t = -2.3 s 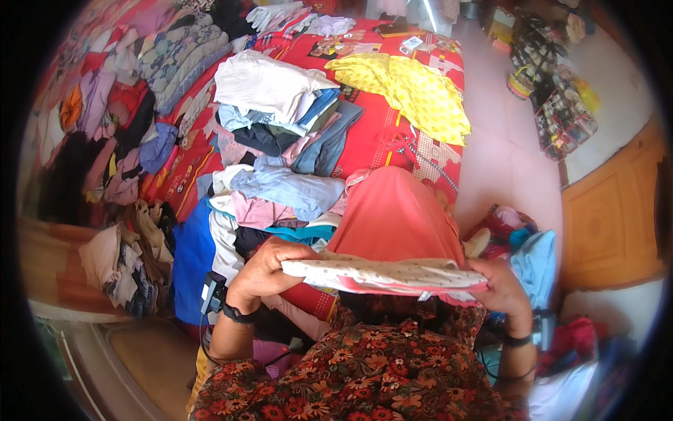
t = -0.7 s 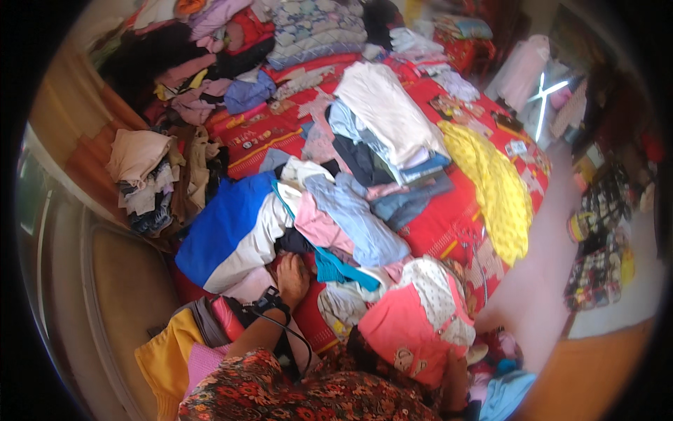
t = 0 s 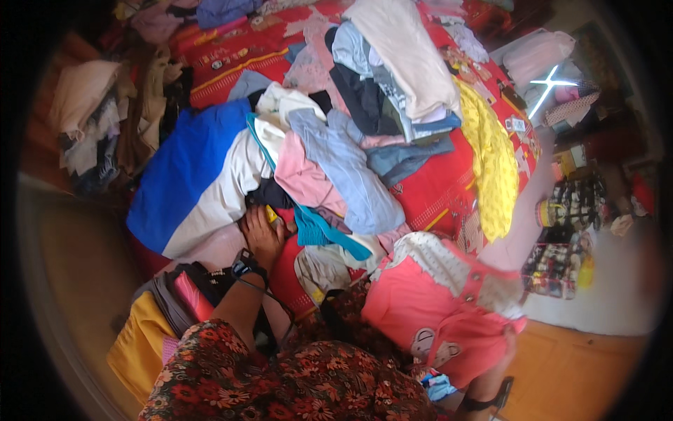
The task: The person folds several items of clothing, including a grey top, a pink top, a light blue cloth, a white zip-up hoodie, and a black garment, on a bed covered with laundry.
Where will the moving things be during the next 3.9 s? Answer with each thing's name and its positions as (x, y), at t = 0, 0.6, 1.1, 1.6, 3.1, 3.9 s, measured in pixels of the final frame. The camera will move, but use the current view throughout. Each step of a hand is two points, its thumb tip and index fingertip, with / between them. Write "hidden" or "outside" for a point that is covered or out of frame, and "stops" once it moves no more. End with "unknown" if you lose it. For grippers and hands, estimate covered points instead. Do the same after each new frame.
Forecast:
coral top with white dotted trim: (442, 310) (537, 35) (408, 73) stops
light pink top: (305, 179) (305, 179) (305, 179) (369, 157) (445, 271) (394, 262)
right hand: (508, 329)/(495, 313) (598, 80)/(582, 54) (330, 166)/(344, 141) (388, 158)/(384, 149) (483, 313)/(489, 288) (451, 303)/(441, 295)

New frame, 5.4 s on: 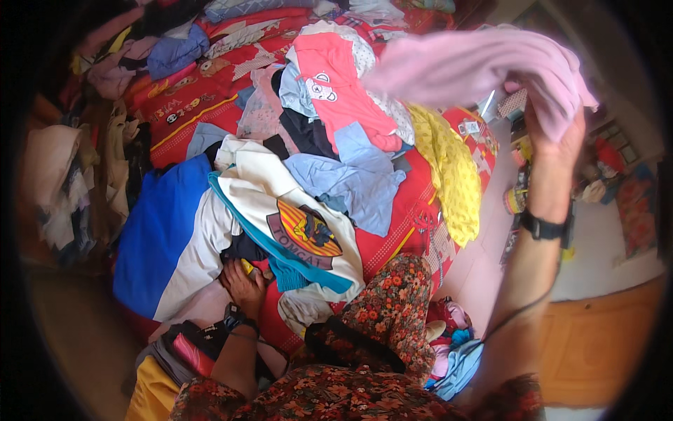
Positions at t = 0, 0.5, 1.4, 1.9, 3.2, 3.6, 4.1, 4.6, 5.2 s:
light pink top: (494, 68) (362, 92) stops
light blue cloth: (350, 177) (350, 177) (349, 180) (449, 259) (520, 307) (557, 313) (391, 298) (396, 302) (399, 302)
left hand: (256, 271)/(235, 258) (255, 273)/(236, 262) (255, 270)/(236, 258) (254, 267)/(234, 255) (250, 261)/(230, 248) (250, 261)/(230, 248) (252, 262)/(231, 248) (250, 261)/(229, 247) (242, 256)/(223, 244)
right hand: (570, 90)/(550, 65) (418, 170)/(414, 169) (379, 209)/(381, 207) (526, 250)/(525, 225) (609, 299)/(609, 285) (606, 294)/(605, 281) (316, 342)/(309, 333) (408, 303)/(417, 302) (424, 327)/(424, 315)

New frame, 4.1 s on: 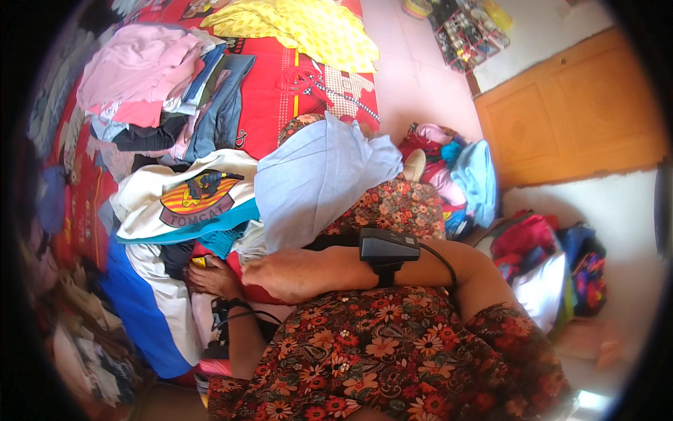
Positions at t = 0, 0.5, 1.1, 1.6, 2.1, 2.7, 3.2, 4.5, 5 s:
light blue cloth: (318, 177) (321, 178) (333, 173) (337, 179) (332, 164) (320, 174) (382, 127) (341, 161) (356, 156)
right hand: (266, 283)/(254, 279) (328, 169)/(342, 159) (381, 175)/(373, 163) (382, 162)/(376, 153) (374, 119)/(367, 114) (353, 128)/(349, 122) (433, 92)/(425, 76) (306, 183)/(325, 143) (367, 156)/(367, 152)

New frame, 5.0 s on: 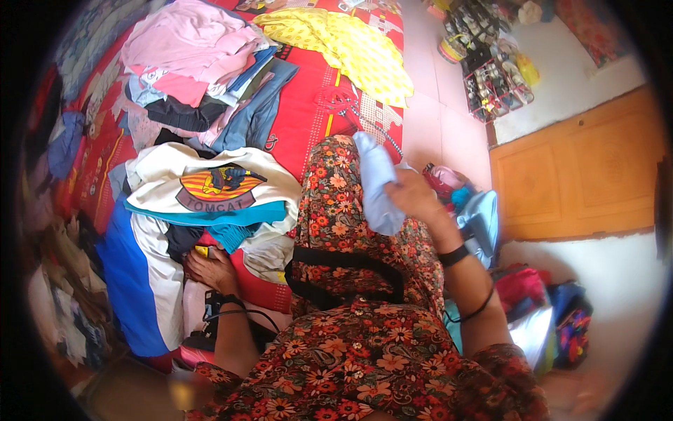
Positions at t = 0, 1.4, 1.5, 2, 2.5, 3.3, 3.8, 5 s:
light blue cloth: (379, 184) (177, 36) stops
left hand: (212, 246)/(190, 249) (221, 252)/(201, 253) (221, 252)/(201, 254) (208, 249)/(188, 252) (420, 100)/(434, 107) (419, 127)/(434, 133) (427, 118)/(443, 126) (431, 110)/(436, 113)
right hand: (389, 186)/(389, 182) (276, 86)/(276, 88) (317, 109)/(315, 111) (436, 253)/(443, 247) (425, 260)/(450, 249) (414, 272)/(442, 266) (420, 253)/(444, 256) (422, 254)/(444, 249)

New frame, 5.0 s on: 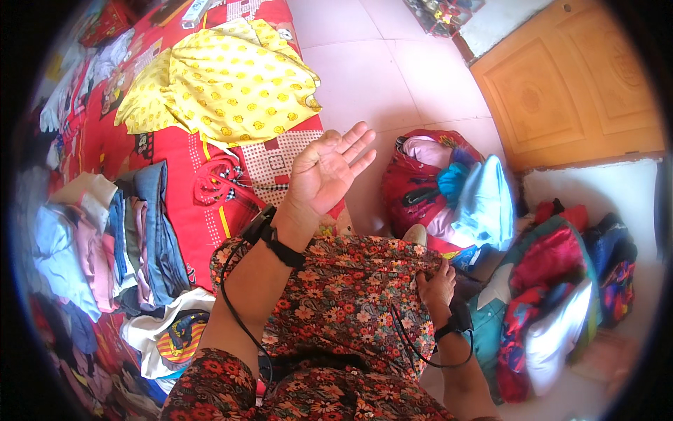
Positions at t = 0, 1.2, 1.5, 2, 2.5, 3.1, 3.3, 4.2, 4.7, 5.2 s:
left hand: (326, 139)/(336, 141) (347, 147)/(349, 125) (350, 150)/(351, 121) (350, 151)/(350, 122) (350, 157)/(350, 132) (330, 134)/(348, 134) (325, 132)/(347, 138) (316, 132)/(341, 139) (313, 131)/(337, 139) (307, 126)/(331, 131)

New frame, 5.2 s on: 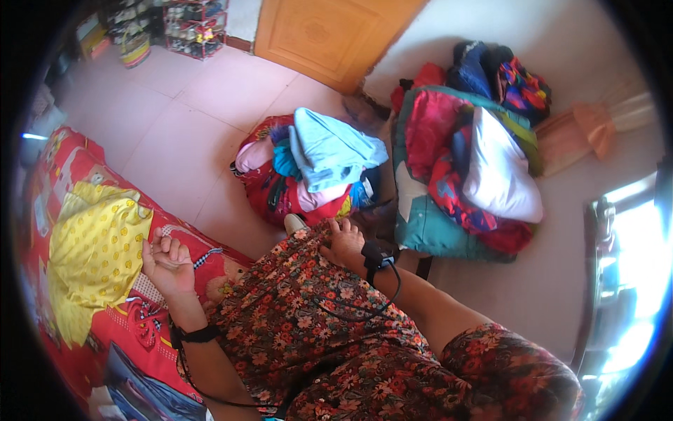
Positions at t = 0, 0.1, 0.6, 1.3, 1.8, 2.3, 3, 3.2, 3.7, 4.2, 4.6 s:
left hand: (144, 240)/(158, 229) (144, 240)/(157, 228) (145, 240)/(160, 229) (152, 237)/(169, 229) (163, 232)/(179, 224) (175, 230)/(186, 228) (203, 247)/(199, 239) (199, 284)/(194, 275) (199, 335)/(192, 326) (258, 403)/(237, 405) (275, 418)/outside
right hand: (323, 249)/(334, 219) (323, 250)/(334, 219) (322, 250)/(332, 219) (320, 251)/(331, 220) (320, 251)/(329, 221) (317, 251)/(326, 224) (308, 249)/(321, 218) (311, 252)/(319, 219) (316, 238)/(321, 220) (324, 253)/(316, 244) (329, 254)/(320, 246)

